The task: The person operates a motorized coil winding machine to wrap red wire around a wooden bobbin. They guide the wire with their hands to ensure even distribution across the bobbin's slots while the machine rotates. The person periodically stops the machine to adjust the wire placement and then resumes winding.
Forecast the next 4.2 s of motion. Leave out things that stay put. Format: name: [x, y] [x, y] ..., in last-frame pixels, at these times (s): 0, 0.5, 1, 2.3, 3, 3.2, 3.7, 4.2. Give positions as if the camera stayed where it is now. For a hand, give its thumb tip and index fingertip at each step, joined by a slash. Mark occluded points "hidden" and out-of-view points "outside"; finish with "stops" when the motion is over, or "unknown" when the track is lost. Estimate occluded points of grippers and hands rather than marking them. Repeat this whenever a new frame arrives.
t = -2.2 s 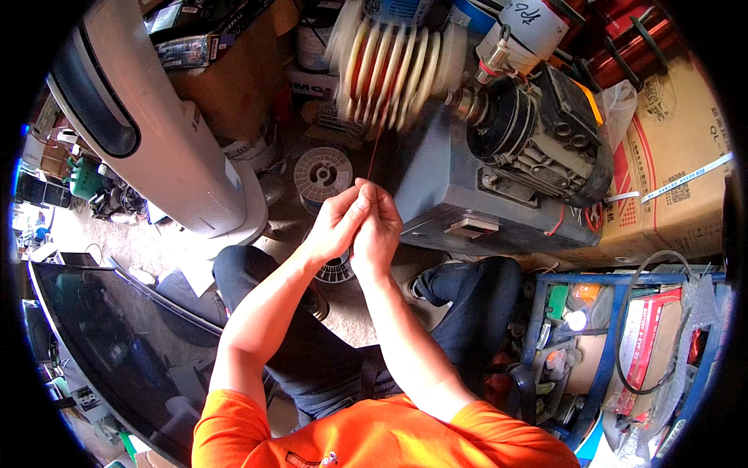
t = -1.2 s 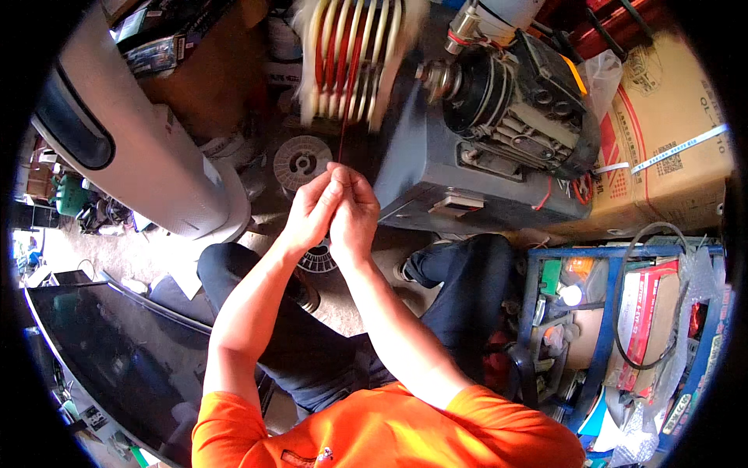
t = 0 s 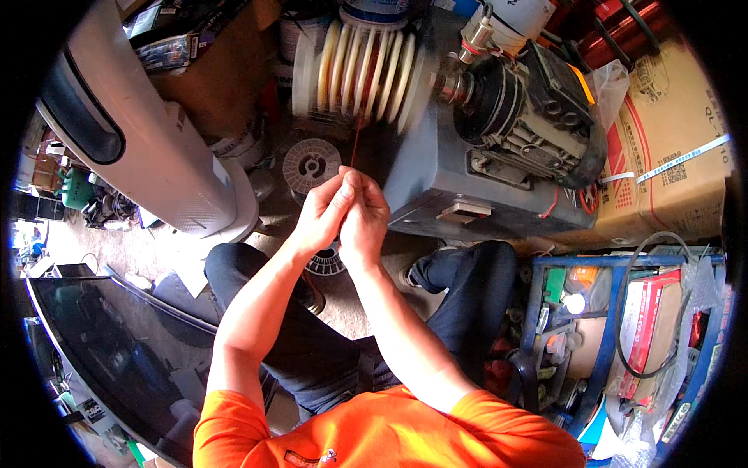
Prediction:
slotted cream winding bobbin: [365, 75] [365, 75] [365, 75] [361, 68] [356, 64] [346, 46] [343, 63] [355, 70]
thin red copper wire: [354, 149] [352, 151] [351, 146] [338, 207] hidden hidden hidden hidden
left hand: [350, 187]/[362, 186] [347, 186]/[359, 187] [347, 187]/[359, 185] [347, 125]/[359, 116] [343, 137]/[353, 144] [361, 101]/[360, 100] [353, 102]/[352, 110] [333, 150]/[329, 108]
right hand: [352, 177]/[342, 172] [350, 177]/[341, 172] [351, 178]/[340, 172] [336, 227]/[329, 228] [326, 239]/[320, 241] [325, 241]/[320, 241] [323, 231]/[337, 212] [347, 183]/[341, 180]

